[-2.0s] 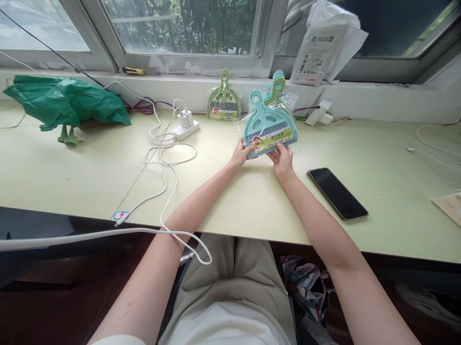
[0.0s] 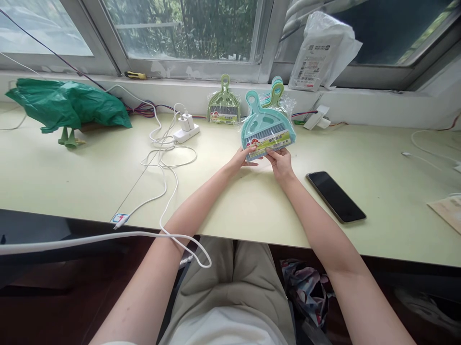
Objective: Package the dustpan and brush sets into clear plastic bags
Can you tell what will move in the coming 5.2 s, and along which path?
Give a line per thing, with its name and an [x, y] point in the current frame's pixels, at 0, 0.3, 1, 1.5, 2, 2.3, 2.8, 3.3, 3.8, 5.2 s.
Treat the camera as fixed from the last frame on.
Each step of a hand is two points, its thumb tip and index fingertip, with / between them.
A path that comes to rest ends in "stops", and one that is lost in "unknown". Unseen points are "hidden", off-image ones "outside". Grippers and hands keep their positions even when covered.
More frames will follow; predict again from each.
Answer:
bagged blue dustpan and brush set: [266, 129] [268, 129] [267, 131] [261, 135] [262, 135] [263, 135] [264, 136] [264, 136] [263, 136] [253, 138]
left hand: [257, 147]/[260, 145] [259, 148]/[263, 147] [254, 149]/[255, 147] [250, 151]/[252, 147] [252, 151]/[252, 147] [252, 151]/[252, 148] [253, 151]/[253, 148] [254, 151]/[253, 148] [253, 151]/[253, 148] [241, 148]/[240, 146]
right hand: [267, 148]/[273, 145] [268, 148]/[274, 145] [268, 149]/[274, 146] [267, 150]/[267, 148] [271, 150]/[270, 148] [271, 150]/[271, 148] [271, 148]/[272, 148] [271, 148]/[272, 148] [270, 148]/[271, 149] [271, 153]/[279, 134]

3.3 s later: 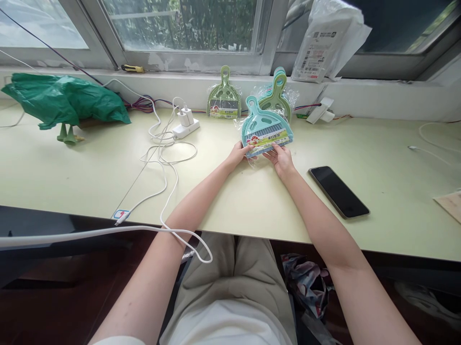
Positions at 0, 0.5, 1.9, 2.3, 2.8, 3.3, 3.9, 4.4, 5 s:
bagged blue dustpan and brush set: [265, 130] [265, 131] [254, 132] [255, 135] [257, 135] [259, 137] [264, 133] [266, 130] [261, 128]
left hand: [255, 146]/[254, 143] [254, 146]/[254, 143] [242, 143]/[241, 141] [242, 147]/[244, 146] [246, 149]/[246, 149] [246, 151]/[246, 148] [255, 156]/[253, 141] [250, 143]/[248, 134] [247, 142]/[242, 140]
right hand: [272, 143]/[273, 143] [272, 143]/[273, 143] [272, 148]/[281, 128] [279, 142]/[276, 137] [278, 143]/[276, 140] [277, 148]/[275, 139] [282, 146]/[283, 137] [282, 145]/[284, 136] [277, 143]/[282, 137]

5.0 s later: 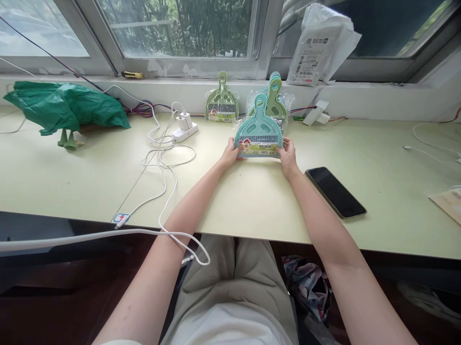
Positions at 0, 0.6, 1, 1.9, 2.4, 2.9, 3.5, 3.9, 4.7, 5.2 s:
bagged blue dustpan and brush set: [259, 131] [256, 133] [258, 133] [257, 134] [256, 134] [255, 135] [254, 133] [244, 132] [219, 105] [221, 103]
left hand: [245, 145]/[240, 143] [245, 147]/[239, 137] [246, 148]/[240, 139] [250, 149]/[240, 138] [244, 147]/[237, 136] [240, 146]/[237, 137] [235, 145]/[236, 137] [226, 142]/[224, 141] [205, 142]/[209, 138] [209, 143]/[214, 140]
right hand: [274, 145]/[279, 139] [272, 147]/[276, 140] [263, 150]/[278, 136] [267, 149]/[278, 136] unknown

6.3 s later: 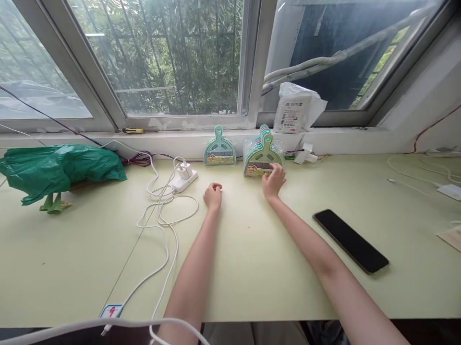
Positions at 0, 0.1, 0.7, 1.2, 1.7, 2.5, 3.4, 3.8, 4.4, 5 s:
green dustpan: [263, 159] [263, 160] [261, 163] [254, 181] [253, 194] [230, 183] [238, 185] [247, 191] [256, 187] [262, 191]
green hand brush: [263, 159] [263, 159] [260, 161] [253, 179] [252, 191] [230, 180] [237, 181] [245, 187] [252, 183] [258, 188]
clear plastic bag: [263, 158] [263, 159] [261, 161] [253, 180] [252, 193] [230, 183] [237, 184] [243, 190] [251, 189] [256, 192]
printed paper label card: [259, 171] [261, 171] [257, 174] [251, 193] [253, 205] [232, 193] [240, 194] [249, 200] [262, 194] [271, 198]
left hand: [217, 189]/[222, 187] [218, 189]/[223, 188] [219, 189]/[223, 188] [234, 184]/[230, 178] [242, 194]/[242, 191] [217, 182]/[217, 181] [225, 185]/[223, 182] [233, 189]/[234, 187] [239, 197]/[240, 187] [240, 196]/[242, 199]
right hand: [267, 174]/[269, 165] [275, 174]/[281, 168] [273, 176]/[277, 174] [269, 191]/[271, 186] [270, 198]/[266, 189] [265, 180]/[262, 170] [267, 179]/[261, 173] [250, 209]/[251, 215] [268, 196]/[267, 193] [274, 196]/[280, 181]

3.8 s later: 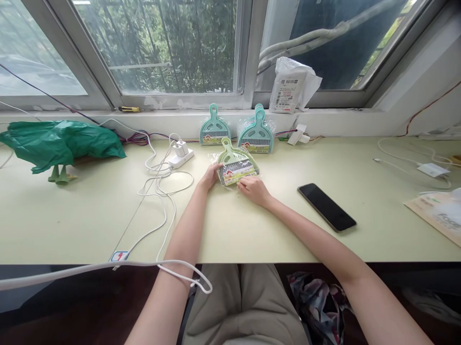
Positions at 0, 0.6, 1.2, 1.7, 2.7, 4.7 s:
green dustpan: [236, 165] [244, 161] [250, 165] [263, 162] [239, 173] [242, 185]
green hand brush: [236, 163] [242, 159] [248, 163] [261, 160] [239, 172] [280, 174]
clear plastic bag: [234, 165] [242, 164] [249, 168] [207, 156] [214, 161] [214, 161]
printed paper label card: [238, 174] [253, 169] [263, 173] [274, 169] [286, 167] [321, 181]
left hand: [225, 164]/[226, 163] [229, 171]/[231, 163] [231, 171]/[233, 175] [198, 164]/[193, 159] [225, 163]/[228, 167] [233, 169]/[233, 175]
right hand: [240, 182]/[241, 187] [256, 170]/[256, 169] [260, 169]/[269, 158] [273, 166]/[278, 159] [289, 167]/[282, 168] [281, 162]/[277, 167]

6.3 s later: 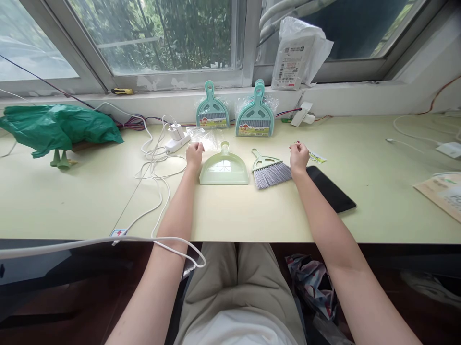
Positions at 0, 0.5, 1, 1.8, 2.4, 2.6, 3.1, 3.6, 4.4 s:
green dustpan: [225, 169] [225, 169] [229, 169] [235, 172] [255, 178] [264, 178] [267, 177] stops
green hand brush: [269, 170] [265, 171] [266, 172] [260, 173] [256, 179] [261, 178] [265, 177] stops
left hand: [201, 144]/[203, 152] [210, 154]/[210, 150] [219, 158]/[217, 154] [230, 158]/[229, 159] [243, 166]/[245, 167] [246, 169]/[248, 169] [243, 174]/[250, 168] [240, 169]/[245, 163] [240, 165]/[246, 163]

